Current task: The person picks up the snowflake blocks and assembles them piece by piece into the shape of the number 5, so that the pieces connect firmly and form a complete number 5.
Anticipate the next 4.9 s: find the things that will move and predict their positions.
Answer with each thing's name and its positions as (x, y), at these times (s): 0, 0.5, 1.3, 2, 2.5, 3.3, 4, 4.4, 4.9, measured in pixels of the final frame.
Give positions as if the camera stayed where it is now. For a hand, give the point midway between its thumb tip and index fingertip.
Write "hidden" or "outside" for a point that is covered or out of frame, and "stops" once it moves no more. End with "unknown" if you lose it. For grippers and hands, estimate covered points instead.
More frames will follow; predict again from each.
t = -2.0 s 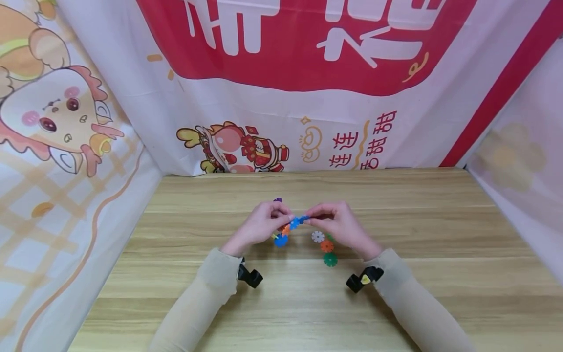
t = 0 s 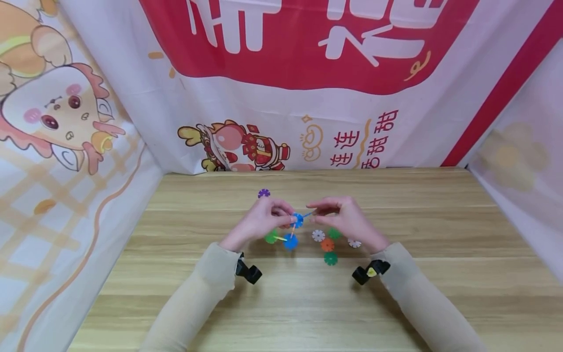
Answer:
multicolored snowflake block chain: (276, 237) (274, 234) (275, 234) (275, 236) (275, 237) (275, 241) (276, 243) (281, 247) (282, 249)
white snowflake block: (318, 235) (316, 237) (316, 219) (315, 209) (313, 212) (312, 213) (311, 213) stops
right hand: (306, 215) (311, 237) (313, 217) (314, 205) (310, 208) (308, 210) (307, 210) (305, 206) (310, 204)

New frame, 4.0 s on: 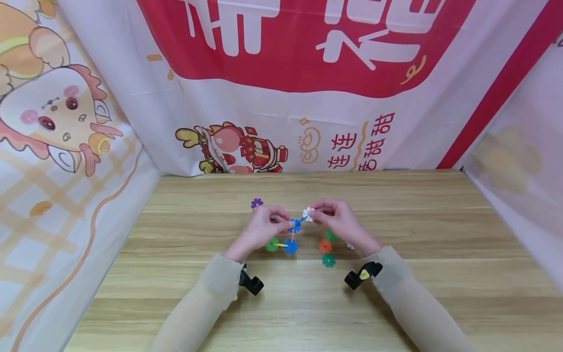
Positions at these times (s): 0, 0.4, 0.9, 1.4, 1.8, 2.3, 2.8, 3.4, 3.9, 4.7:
light green snowflake block: (332, 236) (332, 236) (332, 236) (332, 236) (328, 236) (323, 222) (317, 208) (313, 208) stops
left hand: (288, 221) (291, 219) (296, 210) stops
right hand: (305, 211) (303, 207) (308, 206) (327, 233) (325, 236) (319, 223) (314, 208) (311, 209) (308, 213) (317, 209)

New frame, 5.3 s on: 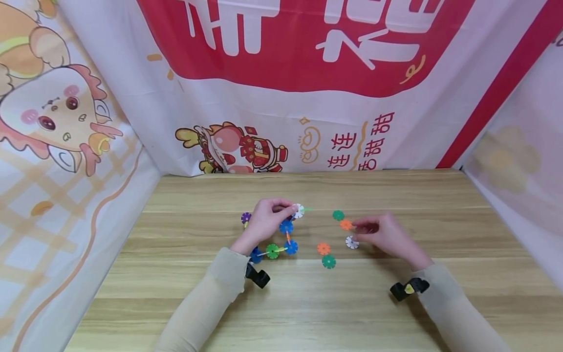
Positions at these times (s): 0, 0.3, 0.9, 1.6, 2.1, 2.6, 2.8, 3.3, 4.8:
white snowflake block: (352, 242) (352, 242) (351, 241) (352, 240) (338, 221) (326, 210) (324, 208) (319, 207) (316, 205)
right hand: (348, 231) (346, 240) (347, 241) (346, 239) (334, 220) (323, 207) (322, 204) (317, 204) (314, 204)

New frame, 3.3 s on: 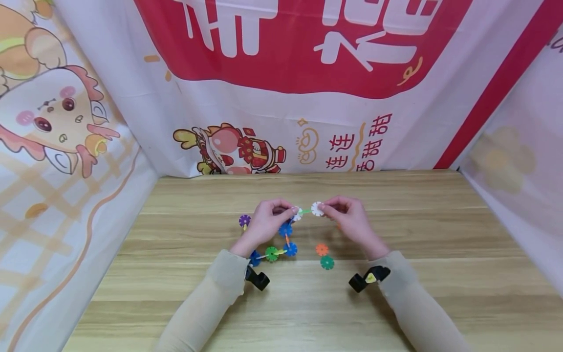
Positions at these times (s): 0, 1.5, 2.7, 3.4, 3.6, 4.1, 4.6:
multicolored snowflake block chain: (272, 254) (271, 253) (270, 252) (290, 259) (302, 267) (301, 269) (297, 265)
blue snowflake block: (290, 222) (289, 220) (289, 220) (299, 222) (303, 228) (294, 232) (285, 229)
white snowflake block: (296, 214) (296, 211) (295, 210) (303, 212) (304, 218) (292, 222) (283, 219)
light green snowflake block: (305, 212) (305, 210) (303, 208) (310, 207) (309, 211) (296, 214) (288, 210)
white snowflake block: (318, 208) (314, 207) (313, 204) (317, 201) (314, 203) (301, 204) (292, 201)
left hand: (292, 209) (291, 206) (292, 206) (296, 212) (297, 213) (293, 204) (287, 199)
right hand: (316, 205) (313, 205) (310, 201) (314, 197) (311, 197) (304, 201) (314, 238)

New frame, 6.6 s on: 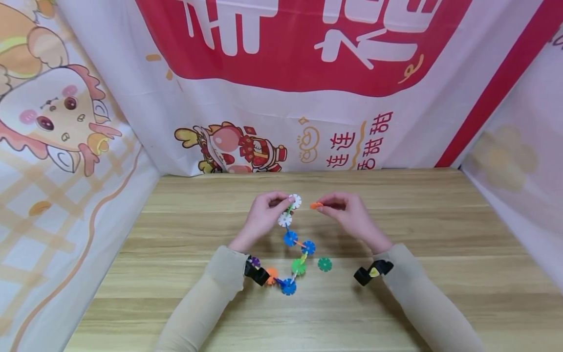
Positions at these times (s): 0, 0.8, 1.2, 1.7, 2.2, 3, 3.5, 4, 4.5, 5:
orange snowflake block: (316, 205) (307, 201) (306, 201) (302, 198) stops
dark green snowflake block: (325, 264) (325, 264) (325, 264) (325, 264) (325, 264) (325, 264) (327, 263) (328, 244) (326, 215) (320, 198)
right hand: (313, 206) (304, 202) (303, 201) (309, 208) (317, 247) (318, 263) (321, 263) (323, 247) (321, 218) (317, 198)

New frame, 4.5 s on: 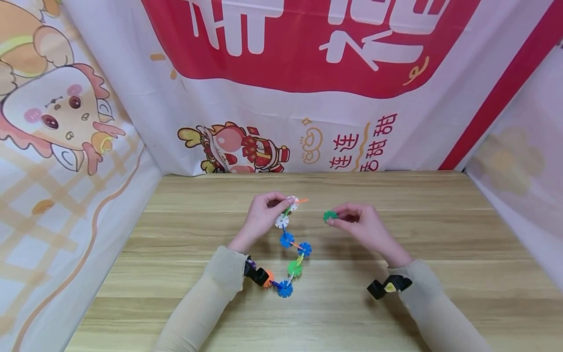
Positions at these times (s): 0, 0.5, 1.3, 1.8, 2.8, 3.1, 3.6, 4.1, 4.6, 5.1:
multicolored snowflake block chain: (295, 265) (295, 265) (296, 265) (294, 266) (313, 261) stops
blue snowflake block: (284, 231) (285, 231) (285, 232) (287, 231) (295, 237) (294, 238) (293, 240) stops
white snowflake block: (282, 221) (283, 222) (283, 222) (286, 221) (289, 228) (288, 229) (286, 231) (283, 232) stops
light green snowflake block: (288, 212) (288, 213) (289, 213) (291, 213) (292, 218) (291, 221) (288, 222) (284, 223) stops
white snowflake block: (292, 203) (294, 203) (294, 205) (295, 204) (293, 208) (292, 210) (291, 212) (287, 213) stops
orange snowflake block: (303, 200) (303, 201) (304, 202) (304, 201) (301, 202) (299, 204) (296, 206) (293, 206) stops
dark green snowflake block: (330, 217) (324, 200) (314, 200) (313, 199) (308, 195) (306, 198) (305, 198) (300, 198) stops
right hand: (324, 219) (320, 199) (312, 197) (310, 196) (307, 189) (306, 192) (307, 192) (335, 208) (335, 215) (334, 213)

